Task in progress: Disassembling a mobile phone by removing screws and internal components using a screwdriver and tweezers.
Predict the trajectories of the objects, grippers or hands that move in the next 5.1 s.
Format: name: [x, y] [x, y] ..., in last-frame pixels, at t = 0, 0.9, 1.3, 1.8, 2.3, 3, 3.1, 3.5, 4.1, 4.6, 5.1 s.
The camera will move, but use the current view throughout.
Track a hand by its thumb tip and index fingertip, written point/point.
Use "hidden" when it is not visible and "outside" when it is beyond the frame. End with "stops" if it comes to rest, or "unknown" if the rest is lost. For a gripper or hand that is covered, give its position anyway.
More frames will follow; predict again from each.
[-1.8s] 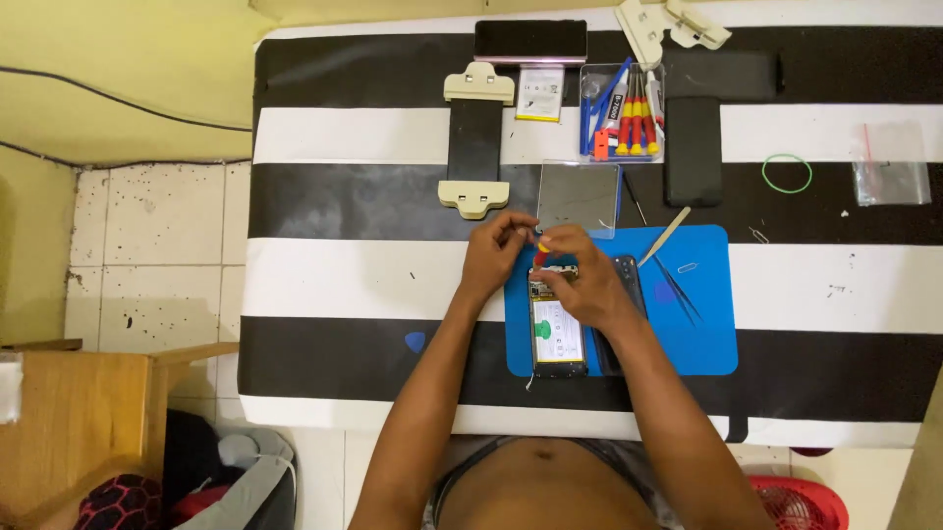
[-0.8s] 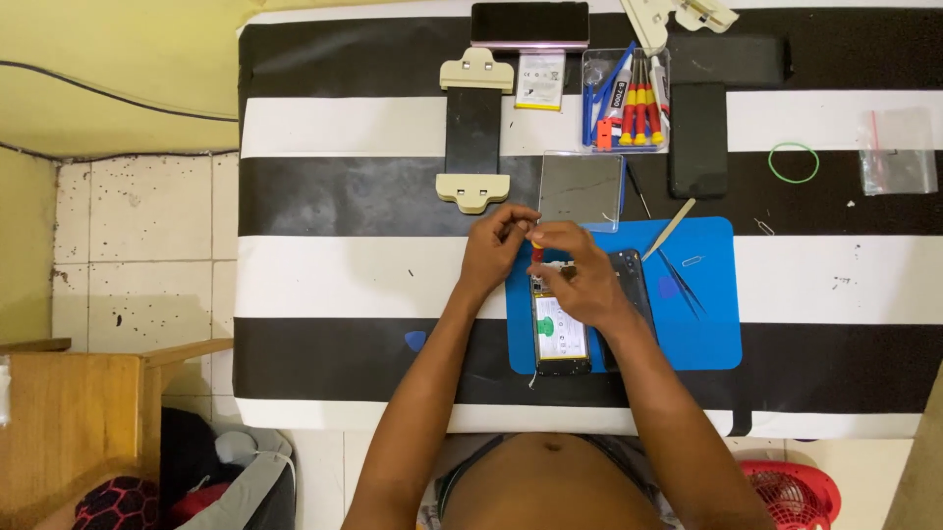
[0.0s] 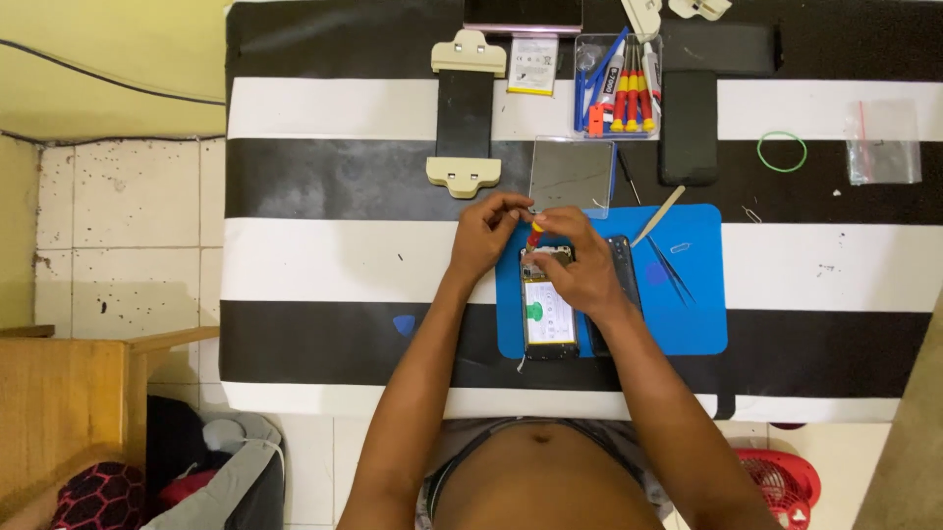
red and yellow screwdriver: [533, 237] [535, 237] [598, 262] [509, 267] [503, 262] [471, 274] stops
metal tweezers: [669, 268] [669, 268] [669, 268] [677, 268] [698, 272] [585, 225] [584, 224] [623, 227] [709, 276] [682, 276] [689, 275]
small silver phone bracket: hidden hidden hidden [546, 254] [546, 254] [546, 254] [546, 254] [546, 254] [546, 254] [548, 250] [595, 278]
left hand: [516, 208]/[534, 199] [516, 212]/[532, 202] [549, 255]/[562, 245] [510, 284]/[509, 264] [497, 277]/[498, 258] [540, 263]/[533, 242] [539, 263]/[534, 242] [529, 256]/[533, 244] [534, 248]/[533, 251] [535, 244]/[533, 253] [579, 268]/[576, 275]
right hand: [530, 249]/[536, 216] [537, 247]/[536, 219] [586, 277]/[631, 232] [678, 284]/[694, 267] [677, 298]/[694, 286] [574, 245]/[591, 235] [573, 243]/[589, 234] [608, 247]/[627, 232] [693, 289]/[708, 282] [692, 304]/[698, 291] [638, 300]/[638, 283]

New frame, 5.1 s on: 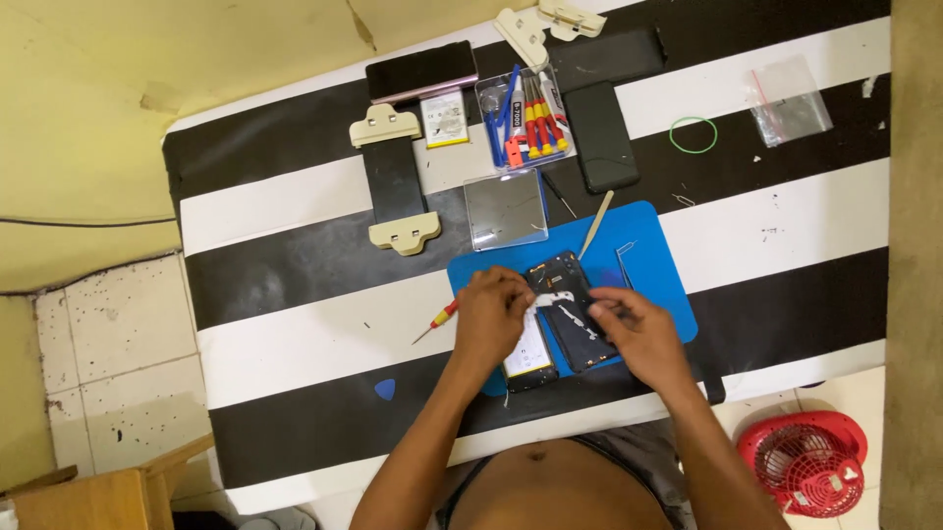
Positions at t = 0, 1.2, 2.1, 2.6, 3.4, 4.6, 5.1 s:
small silver phone bracket: [553, 299] [583, 316] [586, 312] [586, 309] [567, 323] [624, 260] [624, 260]
left hand: [530, 296]/[529, 302] [574, 317]/[578, 298] [575, 308]/[588, 286] [563, 308]/[569, 303] [545, 312]/[551, 311] [327, 330]/[329, 330] [327, 336]/[329, 329]
right hand: [596, 310]/[592, 294] [604, 333]/[602, 319] [604, 333]/[600, 319] [604, 326]/[602, 317] [597, 331]/[587, 328] [685, 298]/[682, 300] [684, 307]/[681, 309]

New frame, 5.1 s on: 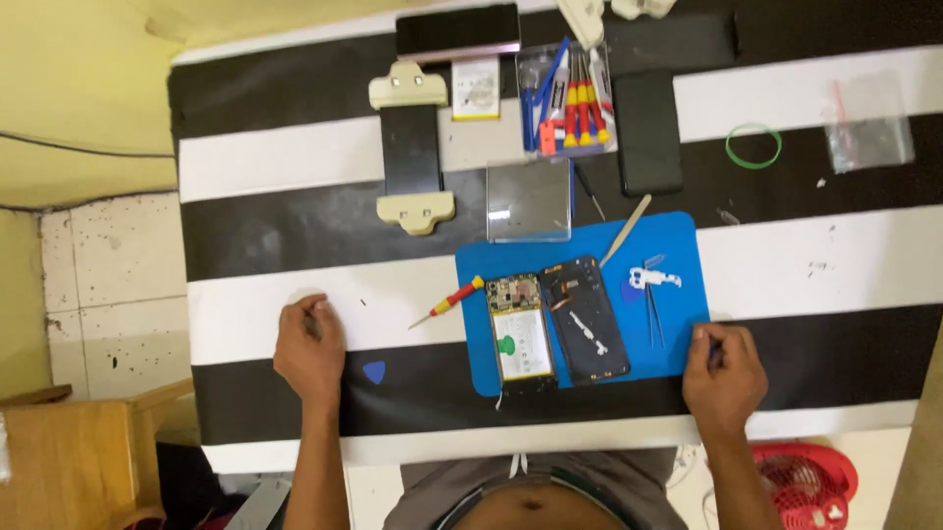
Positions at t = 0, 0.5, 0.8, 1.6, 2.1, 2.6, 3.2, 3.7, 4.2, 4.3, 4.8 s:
metal tweezers: [653, 311] [653, 311] [653, 311] [661, 320] [596, 281] [553, 256] [541, 262] [539, 264] [540, 265] [539, 264] [554, 261]
left hand: [317, 309]/[321, 300] [313, 303]/[318, 302] [315, 307]/[321, 304] [333, 292]/[334, 282] [461, 282]/[458, 266] [487, 286]/[482, 269] stops
right hand: [703, 332]/[700, 333] [694, 326]/[692, 330] [681, 330]/[692, 331] [659, 334]/[642, 309] [587, 292]/[580, 276] [554, 270]/[570, 201] [541, 280]/[548, 212] [543, 279]/[549, 214] [542, 279]/[546, 213] [542, 280]/[545, 213] [556, 268]/[574, 206]

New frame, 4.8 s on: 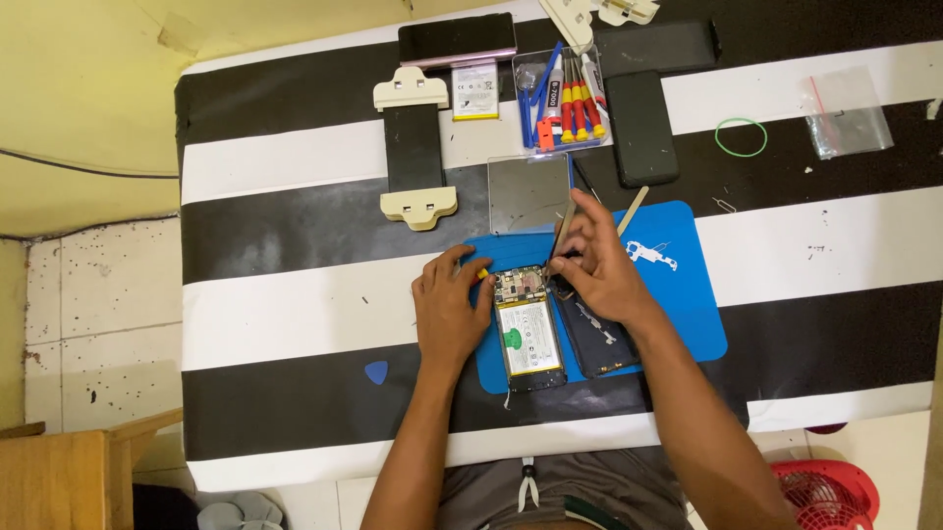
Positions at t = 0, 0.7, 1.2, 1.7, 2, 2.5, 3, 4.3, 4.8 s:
metal tweezers: [561, 236] [677, 331] hidden hidden hidden hidden hidden hidden hidden
flat metal pry tool: [631, 213] [631, 213] [631, 213] [631, 213] [631, 213] [644, 223] [664, 226] [681, 226] [681, 226]
right hand: [561, 258]/[576, 192] [649, 321]/[656, 319] [631, 322]/[641, 328] [643, 327]/[653, 334] [651, 274]/[665, 278] [646, 247]/[655, 244] [692, 250]/[694, 248] [643, 289]/[647, 284] [656, 312]/[656, 313]

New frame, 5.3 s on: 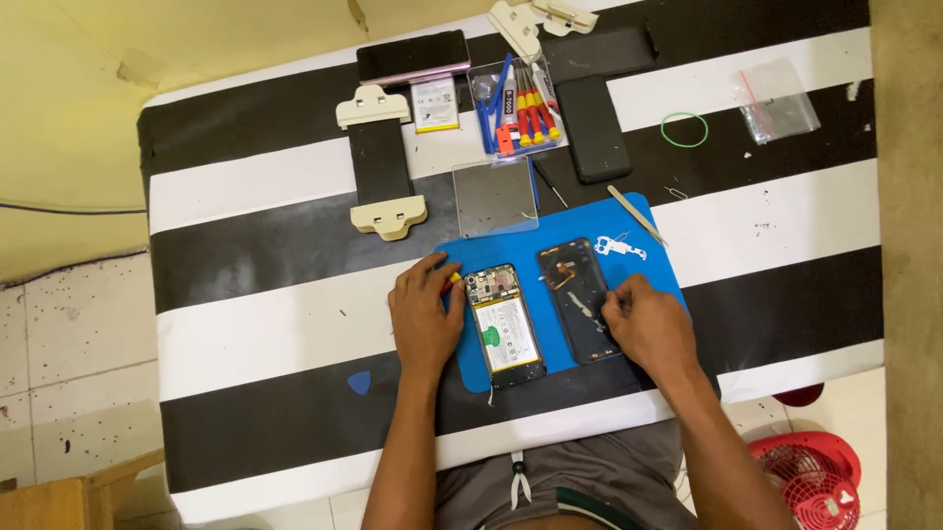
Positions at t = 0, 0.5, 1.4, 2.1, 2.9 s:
metal tweezers: hidden hidden [552, 270] [566, 278] [541, 250]
black phone back cover: [582, 300] [614, 280] stops
right hand: [609, 300]/[621, 304] [645, 281]/[651, 286] [574, 244]/[567, 250] [545, 281]/[550, 277] [531, 253]/[527, 256]

